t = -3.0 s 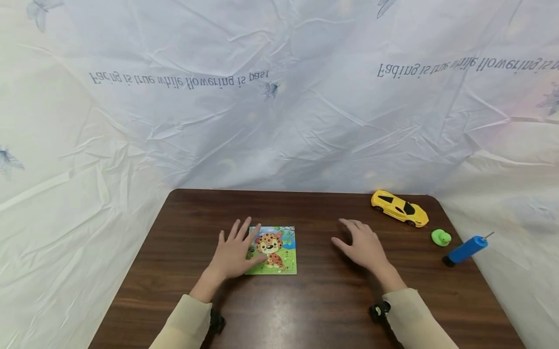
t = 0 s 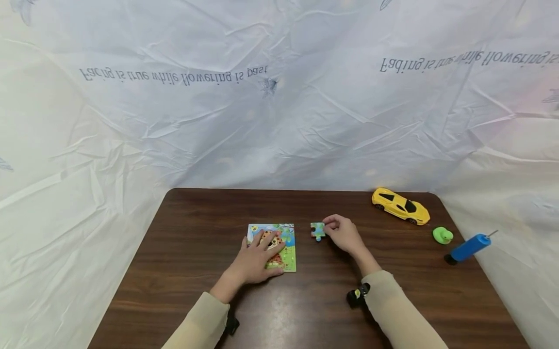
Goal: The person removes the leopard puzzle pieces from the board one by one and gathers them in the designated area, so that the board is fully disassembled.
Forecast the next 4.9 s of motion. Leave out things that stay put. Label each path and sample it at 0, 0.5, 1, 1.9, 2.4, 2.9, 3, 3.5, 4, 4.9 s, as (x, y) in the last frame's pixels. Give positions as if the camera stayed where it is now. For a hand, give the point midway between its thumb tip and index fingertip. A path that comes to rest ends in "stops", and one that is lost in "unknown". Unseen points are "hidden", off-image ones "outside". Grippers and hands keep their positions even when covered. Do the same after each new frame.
blue-green corner puzzle piece with foliage: (318, 230) (349, 230) stops
puzzle piece with leopard forehead: (272, 231) (272, 231) (272, 231) (272, 231) (272, 231) (272, 231) (272, 231) (271, 231) (271, 231) (312, 230)
right hand: (326, 226) (358, 228) (360, 228) (298, 233) (280, 238) (279, 239) (279, 239) (280, 235) (281, 231) (323, 230)

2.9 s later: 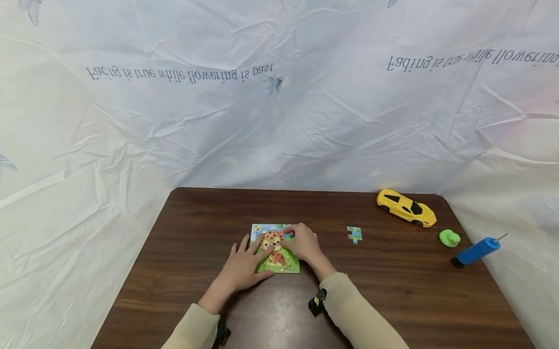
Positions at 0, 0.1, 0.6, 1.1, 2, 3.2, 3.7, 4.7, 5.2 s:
puzzle piece with leopard forehead: (275, 233) (275, 233) (274, 231) (274, 231) (316, 230) (335, 230) stops
right hand: (282, 239) (282, 239) (283, 234) (284, 231) (327, 231) (350, 229) (326, 228) (268, 239) (267, 240)

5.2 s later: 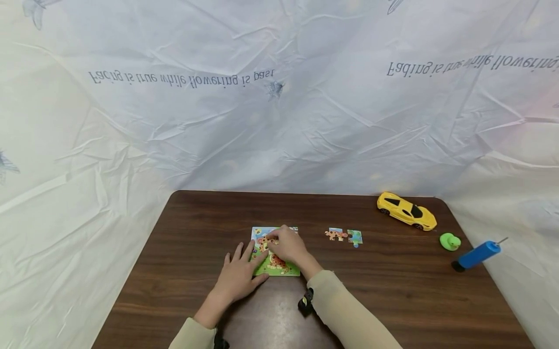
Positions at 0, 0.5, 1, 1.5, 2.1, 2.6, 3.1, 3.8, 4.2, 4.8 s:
corner puzzle piece with sky and leopard ear: (259, 234) (259, 234) (259, 234) (260, 233) (260, 234) (264, 232) (296, 231) (315, 231) stops
right hand: (267, 243) (266, 246) (266, 244) (265, 245) (265, 243) (270, 240) (299, 237) (320, 236) (319, 236) (298, 248)

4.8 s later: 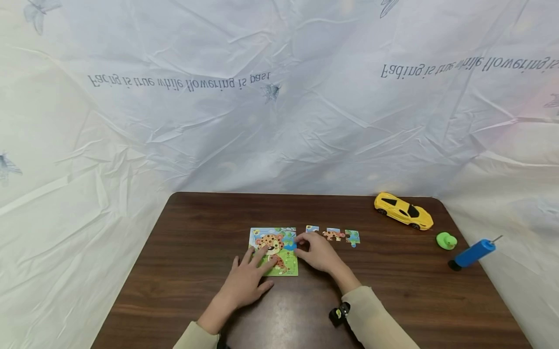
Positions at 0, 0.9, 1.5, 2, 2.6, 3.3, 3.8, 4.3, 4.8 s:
edge puzzle piece with pond and grass: (289, 250) (289, 249) (289, 248) (287, 245) (319, 248) (355, 259) stops
right hand: (295, 248) (290, 252) (290, 251) (292, 244) (327, 244) (365, 255) (366, 254) (368, 252) (356, 251)

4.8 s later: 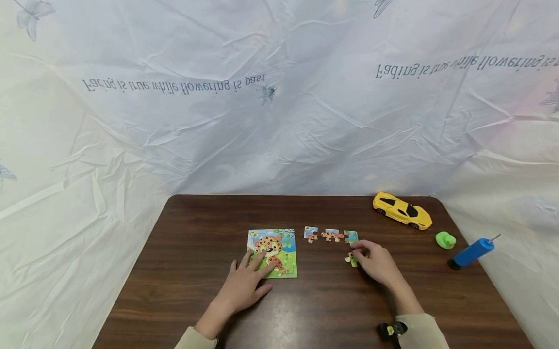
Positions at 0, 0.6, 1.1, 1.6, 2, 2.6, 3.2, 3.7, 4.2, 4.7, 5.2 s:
puzzle piece with leopard muzzle: (272, 251) (272, 251) (272, 251) (271, 253) (271, 253) (271, 251) (274, 246) (308, 249) (333, 253) stops
right hand: (355, 251) (303, 254) (275, 256) (274, 254) (274, 254) (273, 252) (278, 245) (314, 247) (340, 251) (341, 249) (309, 251)

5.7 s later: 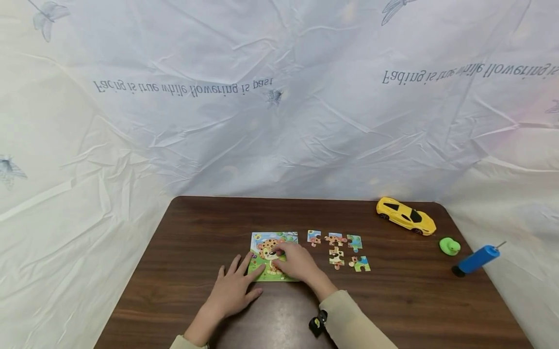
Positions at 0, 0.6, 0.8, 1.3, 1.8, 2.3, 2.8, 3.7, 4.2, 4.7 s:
edge puzzle piece with leopard cheek: (259, 254) (260, 253) (260, 254) (262, 252) (270, 247) (303, 251) (313, 255) (314, 252) (314, 252) hidden
right hand: (273, 258) (266, 258) (266, 256) (268, 251) (277, 247) (312, 249) (323, 252) (294, 271) (295, 270) (299, 263)

